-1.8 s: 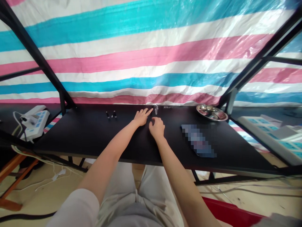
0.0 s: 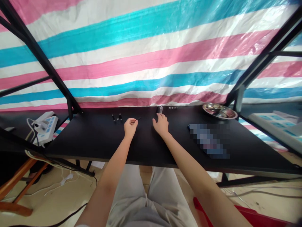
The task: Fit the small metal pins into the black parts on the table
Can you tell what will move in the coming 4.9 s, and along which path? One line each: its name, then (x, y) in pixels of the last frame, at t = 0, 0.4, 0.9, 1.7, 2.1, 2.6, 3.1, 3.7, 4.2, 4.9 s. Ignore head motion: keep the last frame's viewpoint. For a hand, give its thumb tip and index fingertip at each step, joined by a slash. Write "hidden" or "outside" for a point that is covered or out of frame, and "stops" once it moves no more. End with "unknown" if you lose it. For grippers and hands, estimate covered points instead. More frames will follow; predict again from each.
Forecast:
black part with thin stem: (137, 119) (140, 121) (142, 121) (145, 123) (148, 118) (127, 114) stops
small clear tube with metal tip: (160, 111) (157, 113) (150, 119) (149, 121) (152, 119) (127, 117) stops
left hand: (137, 121)/(136, 121) (140, 122)/(138, 122) (141, 122)/(140, 122) (146, 124)/(144, 123) (147, 118)/(147, 118) (125, 113)/(127, 114) (124, 113)/(125, 114) (124, 114)/(125, 114) (124, 114)/(125, 114) (146, 114)/(149, 109)
right hand: (154, 119)/(157, 114) (158, 117)/(158, 117) (155, 117)/(154, 119) (151, 122)/(148, 121) (156, 119)/(153, 117) (155, 122)/(152, 119) (154, 122)/(152, 120) (155, 122)/(152, 120) (155, 122)/(152, 120) (159, 121)/(156, 120)

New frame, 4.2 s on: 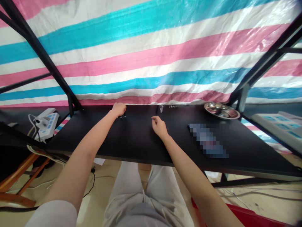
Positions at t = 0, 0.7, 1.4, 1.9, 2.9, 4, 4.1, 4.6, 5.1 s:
black part with thin stem: hidden (158, 110) (158, 110) (149, 113) (138, 116) (143, 118) (144, 119) (148, 117) (134, 107)
small clear tube with metal tip: (161, 109) (161, 109) (161, 109) (161, 109) (156, 111) (149, 118) (149, 118) (151, 118) (135, 111)
left hand: (123, 112)/(125, 112) (145, 112)/(149, 108) (156, 115)/(159, 107) (149, 114)/(149, 114) (139, 118)/(137, 118) (143, 119)/(143, 119) (144, 120)/(144, 120) (147, 117)/(148, 118) (135, 107)/(135, 108)
right hand: (154, 121)/(151, 119) (158, 120)/(155, 118) (161, 119)/(159, 118) (162, 120)/(160, 118) (156, 118)/(155, 115) (151, 117)/(151, 117) (152, 117)/(151, 117) (153, 117)/(149, 116) (152, 117)/(150, 114)

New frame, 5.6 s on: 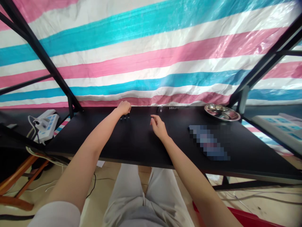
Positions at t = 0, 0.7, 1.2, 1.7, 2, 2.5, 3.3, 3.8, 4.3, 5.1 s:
black part with thin stem: hidden hidden hidden (158, 110) (158, 110) (158, 110) (152, 113) (143, 121) stops
small clear tube with metal tip: (161, 110) (161, 110) (161, 110) (161, 110) (161, 110) (161, 110) (161, 110) (161, 110) (161, 110) (158, 118)
left hand: (128, 112)/(129, 112) (128, 113)/(129, 113) (129, 111)/(129, 111) (139, 111)/(143, 108) (153, 115)/(155, 107) (157, 112)/(159, 106) (152, 114)/(152, 114) (143, 121)/(143, 122) stops
right hand: (152, 120)/(151, 116) (153, 120)/(150, 117) (154, 120)/(151, 117) (156, 120)/(153, 117) (157, 120)/(155, 118) (158, 118)/(155, 116) (159, 118)/(156, 116) (159, 119)/(161, 114) (156, 114)/(158, 111) (155, 117)/(155, 117)

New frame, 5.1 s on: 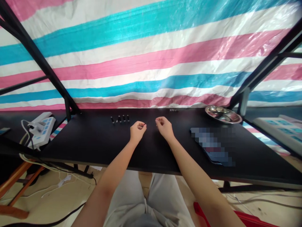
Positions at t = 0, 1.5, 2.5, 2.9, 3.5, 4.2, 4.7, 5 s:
black part with thin stem: (145, 125) (147, 124) (147, 125) (147, 125) (140, 114) (132, 117) stops
small clear tube with metal tip: (159, 121) (154, 123) (151, 124) (150, 125) (140, 118) (133, 120) stops
left hand: (146, 125)/(144, 125) (147, 126)/(146, 124) (148, 126)/(146, 125) (148, 126)/(146, 125) (139, 113)/(140, 114) (132, 116)/(133, 115) stops
right hand: (156, 120)/(156, 120) (157, 120)/(158, 121) (153, 123)/(150, 123) (152, 123)/(150, 121) (155, 122)/(154, 119) (153, 125)/(151, 122) stops

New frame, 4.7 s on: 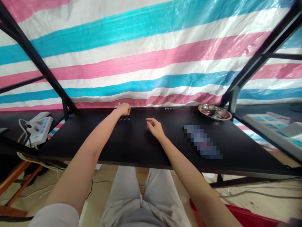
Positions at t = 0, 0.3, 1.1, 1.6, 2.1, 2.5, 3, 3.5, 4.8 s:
black part with thin stem: (128, 115) (128, 115) (125, 119) (125, 119) (125, 119) (125, 119) (125, 119) (125, 119) (133, 125)
small clear tube with metal tip: (129, 119) (129, 119) (127, 120) (127, 120) (127, 120) (127, 120) (127, 120) (127, 120) (137, 124)
left hand: (128, 115)/(129, 114) (129, 115)/(129, 113) (140, 132)/(142, 127) (138, 132)/(141, 129) (138, 133)/(141, 129) (138, 132)/(141, 129) (129, 126)/(132, 124) (121, 125)/(122, 122) (133, 123)/(133, 122)
right hand: (148, 122)/(146, 121) (148, 122)/(146, 121) (148, 127)/(146, 123) (148, 128)/(146, 124) (169, 121)/(176, 114) (174, 124)/(182, 117) (148, 125)/(147, 124) (129, 121)/(130, 120) (140, 125)/(139, 124)

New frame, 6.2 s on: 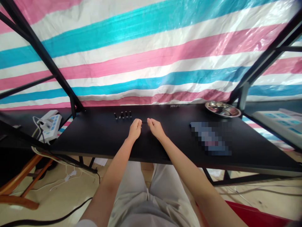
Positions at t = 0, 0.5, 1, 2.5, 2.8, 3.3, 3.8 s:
small clear tube with metal tip: (146, 122) (146, 123) (145, 123) (145, 123) (146, 123) (147, 122) (160, 107)
left hand: (141, 121)/(142, 125) (140, 120)/(140, 128) (138, 118)/(139, 128) (145, 125)/(144, 124) (145, 125)/(145, 124) (141, 122)/(142, 122) (141, 123)/(143, 125)
right hand: (148, 119)/(151, 127) (148, 120)/(150, 127) (146, 121)/(147, 126) (146, 125)/(144, 125) (146, 127)/(144, 127) (147, 124)/(147, 123) (158, 109)/(159, 110)

